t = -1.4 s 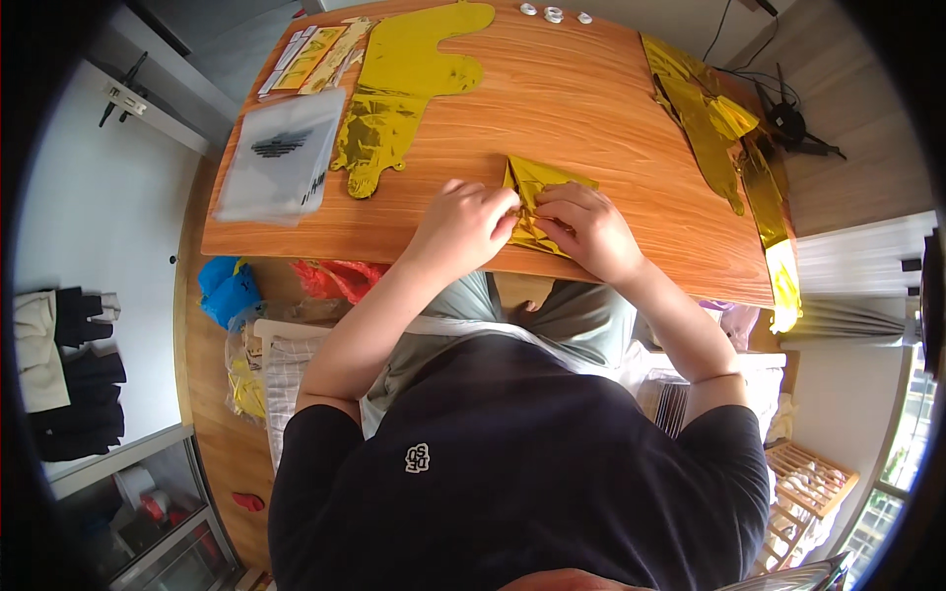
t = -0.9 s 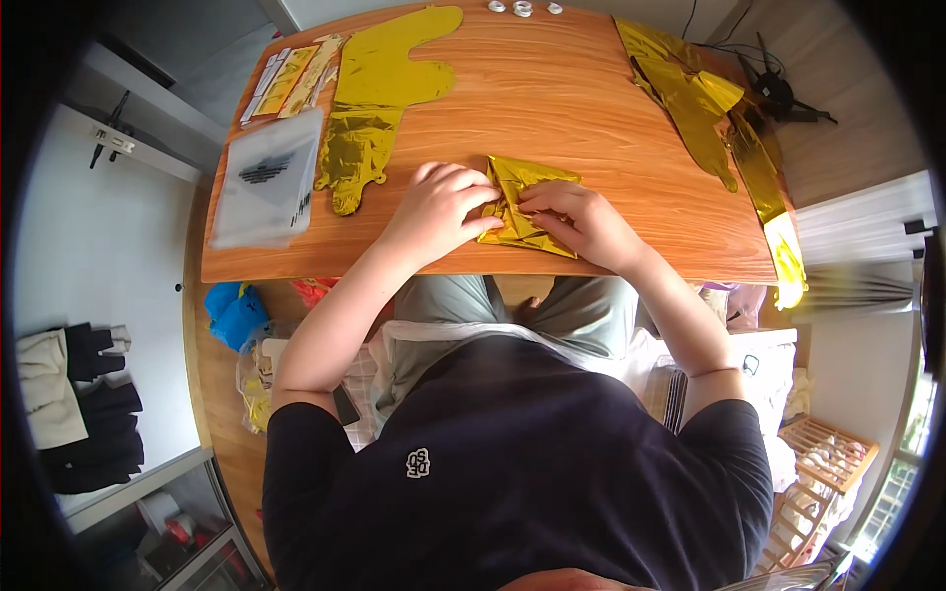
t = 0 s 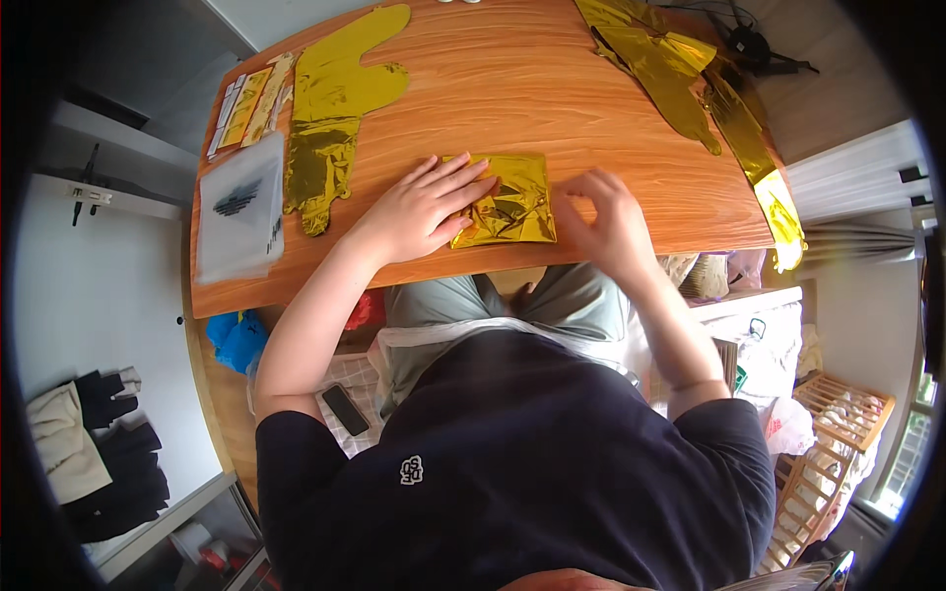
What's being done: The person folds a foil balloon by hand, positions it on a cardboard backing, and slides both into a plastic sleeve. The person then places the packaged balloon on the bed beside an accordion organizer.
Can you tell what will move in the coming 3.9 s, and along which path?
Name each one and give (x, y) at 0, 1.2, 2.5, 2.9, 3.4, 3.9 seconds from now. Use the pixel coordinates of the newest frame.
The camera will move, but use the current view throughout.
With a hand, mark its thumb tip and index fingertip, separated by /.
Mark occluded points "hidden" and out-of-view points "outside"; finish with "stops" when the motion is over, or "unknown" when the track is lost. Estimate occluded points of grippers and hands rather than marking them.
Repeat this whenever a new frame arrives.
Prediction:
folded gold foil balloon: (503, 199) (501, 206) (505, 223) (498, 230) (494, 233) (482, 226)
left hand: (468, 220)/(493, 180) (465, 227)/(493, 192) (476, 253)/(500, 208) (470, 259)/(496, 217) (466, 263)/(486, 206) (365, 164)/(366, 125)
right hand: (552, 209)/(552, 193) (547, 279)/(541, 235) (526, 278)/(524, 237) (514, 286)/(499, 250) (507, 289)/(463, 271) (510, 287)/(457, 267)

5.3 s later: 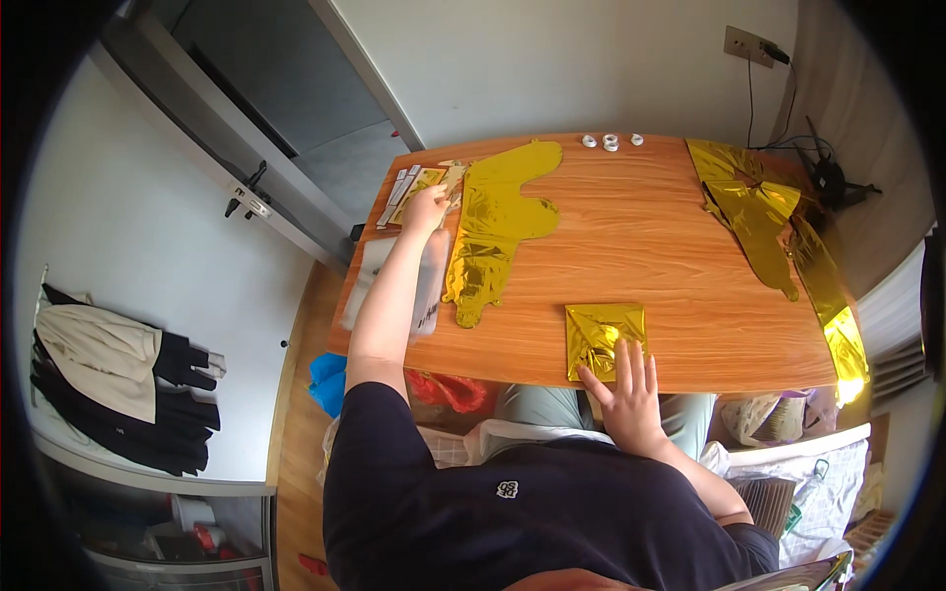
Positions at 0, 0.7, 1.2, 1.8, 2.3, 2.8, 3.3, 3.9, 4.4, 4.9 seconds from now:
folded gold foil balloon: (606, 341) (612, 337) (653, 345) (678, 344) (674, 352) (664, 352) (663, 354) (680, 340) (701, 337) (704, 339)
cardboard backing card: (417, 194) (425, 190) (442, 180) (564, 308) (585, 329) (587, 338) stops
small white ribbon roll: (610, 139) (610, 139) (610, 139) (610, 139) (610, 139) (610, 139) (610, 139) (610, 139) (612, 142) (619, 304)
left hand: (447, 200)/(446, 184) (433, 187)/(434, 180) (420, 179)/(419, 176) (529, 306)/(539, 291) (546, 312)/(550, 300) (502, 343)/(503, 336) (472, 395)/(471, 390) (575, 277)/(578, 272) (626, 152)/(625, 146) (626, 317)/(627, 310)
right hand: (609, 389)/(582, 365) (610, 388)/(590, 361) (659, 396)/(633, 369) (675, 391)/(662, 367) (671, 391)/(656, 370) (662, 390)/(651, 369) (662, 390)/(649, 369) (672, 381)/(664, 359) (702, 379)/(684, 352) (705, 377)/(686, 360)

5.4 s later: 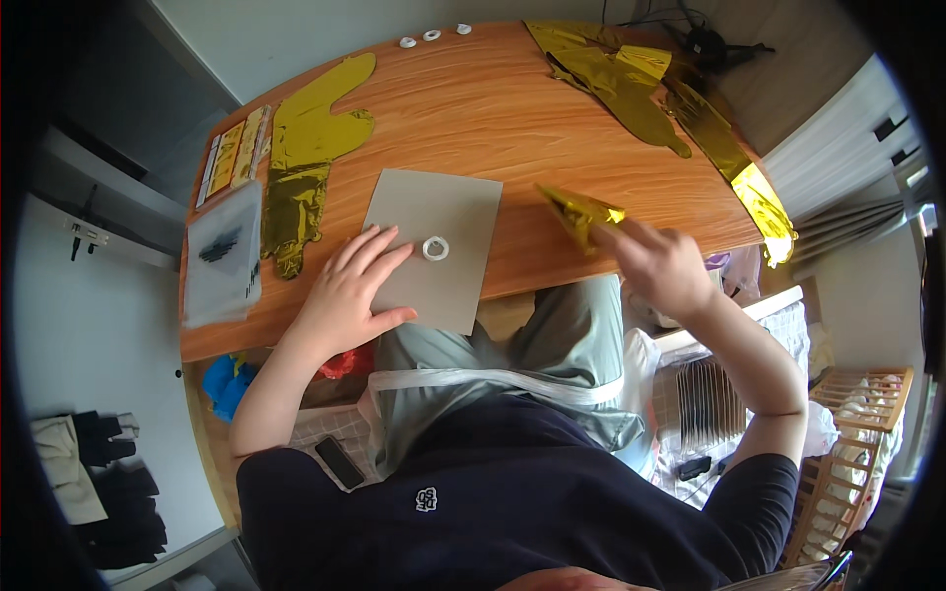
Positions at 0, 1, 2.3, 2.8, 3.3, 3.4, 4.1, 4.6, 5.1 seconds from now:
folded gold foil balloon: (582, 216) (452, 230) (432, 224) (427, 222) (422, 213) (422, 210) (428, 224) (438, 247) (463, 230)
cardboard backing card: (429, 250) (457, 235) stops
left hand: (411, 307)/(407, 247) (422, 264)/(417, 189) (421, 272)/(412, 188) unknown
right hand: (623, 260)/(598, 234) (480, 207)/(479, 197) (434, 240)/(429, 191) (428, 244)/(424, 183) (426, 247)/(424, 176) (426, 247)/(423, 176) (430, 264)/(427, 183) (439, 265)/(441, 187) (524, 266)/(510, 245)

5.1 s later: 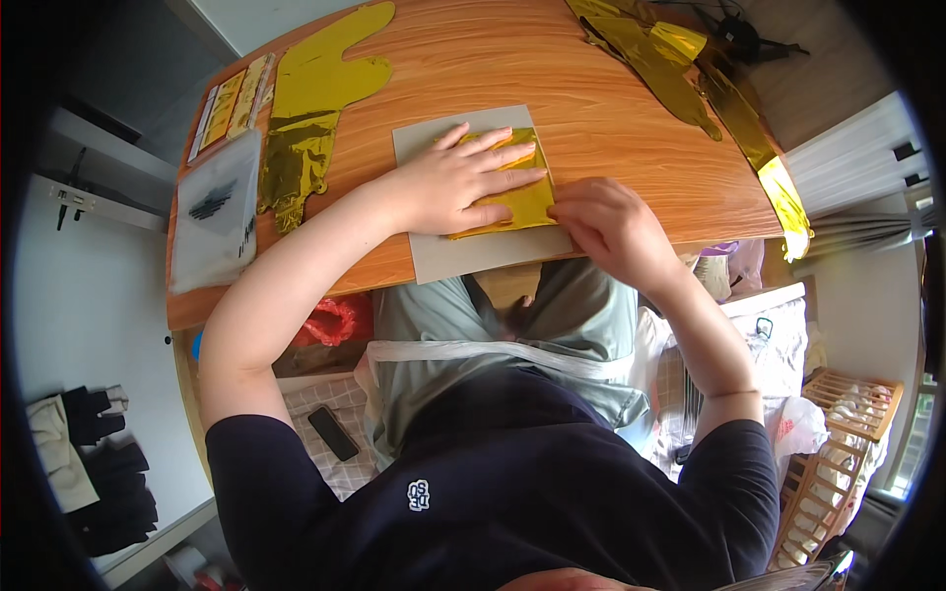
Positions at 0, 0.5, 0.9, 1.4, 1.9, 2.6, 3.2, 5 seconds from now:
folded gold foil balloon: (500, 183) (500, 177) (504, 170) (487, 150) (480, 134) (474, 140) (475, 147) (487, 182)
left hand: (505, 216)/(538, 174) (503, 227)/(540, 192) (496, 228)/(537, 190) (493, 210)/(528, 168) (487, 188)/(518, 148) (483, 186)/(508, 150) (482, 193)/(511, 155) (497, 206)/(523, 163)
right hand: (568, 228)/(556, 204) (570, 246)/(558, 209) (541, 252)/(529, 207) (539, 200)/(525, 165) (527, 99)/(512, 84) (502, 99)/(509, 96) (505, 104)/(513, 94) (527, 250)/(524, 212)

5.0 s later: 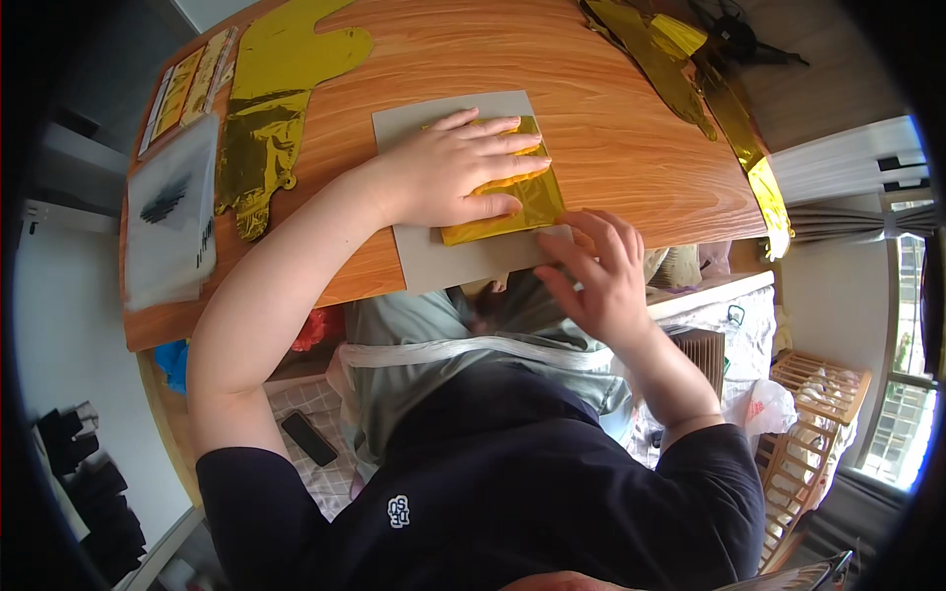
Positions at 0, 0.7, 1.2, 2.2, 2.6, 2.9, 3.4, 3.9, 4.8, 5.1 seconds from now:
folded gold foil balloon: (503, 183) (509, 174) (508, 172) (506, 169) (504, 174) (505, 173) (505, 161) (484, 174) stops
right hand: (547, 266)/(549, 224) (534, 266)/(542, 225) (540, 262)/(542, 225) (521, 260)/(544, 217) (521, 279)/(545, 225) (540, 277)/(546, 219) (542, 256)/(541, 207) (479, 128)/(488, 70) (459, 162)/(488, 89) (451, 170)/(495, 102)

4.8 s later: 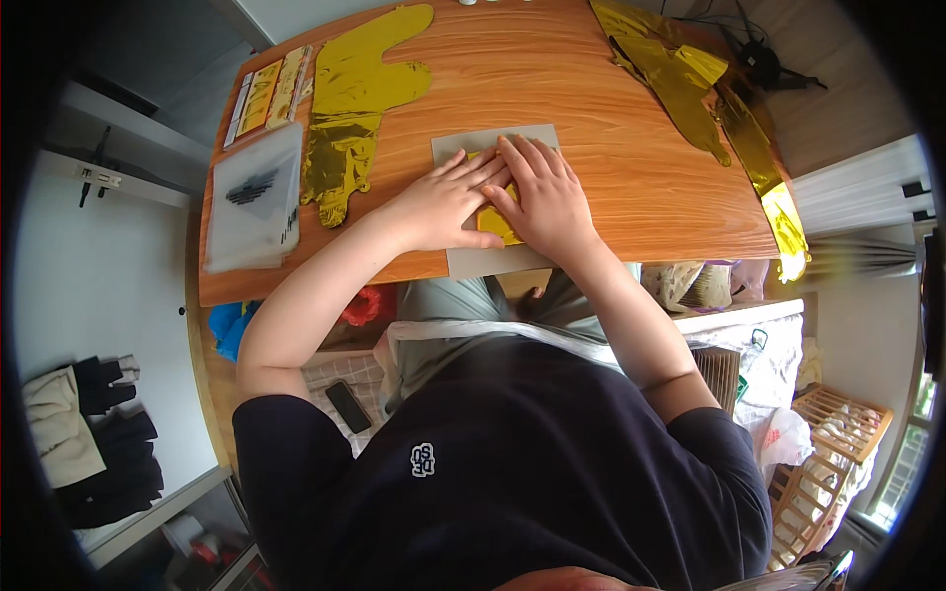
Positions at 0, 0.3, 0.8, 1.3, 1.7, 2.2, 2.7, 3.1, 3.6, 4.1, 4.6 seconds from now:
folded gold foil balloon: (506, 201) (504, 202) (506, 195) (513, 191) (504, 205) (526, 248) (558, 210) (593, 192) (595, 173) (565, 210) (554, 236)
cardboard backing card: (498, 201) (498, 201) (496, 200) (503, 197) (497, 211) (521, 245) (551, 208) (581, 194) (583, 176) (574, 204) (572, 226)
clear plastic sleeve: (254, 197) (254, 197) (254, 197) (254, 197) (254, 197) (267, 211) (387, 208) (397, 208) (433, 200) (439, 228) (458, 236)
left hand: (497, 245)/(510, 164) (492, 254)/(502, 159) (489, 254)/(491, 152) (481, 255)/(456, 133) (245, 223)/(230, 199) (216, 237)/(214, 225) (404, 187)/(376, 166) (467, 220)/(471, 176) (533, 230)/(533, 169) (499, 259)/(463, 206) (459, 291)/(440, 249)
right hand: (487, 189)/(508, 140) (483, 194)/(514, 148) (483, 214)/(508, 149) (484, 226)/(514, 145) (481, 245)/(508, 158) (507, 283)/(532, 196) (540, 235)/(576, 168) (570, 208)/(618, 159) (570, 185)/(622, 144) (562, 214)/(582, 172) (540, 245)/(567, 203)

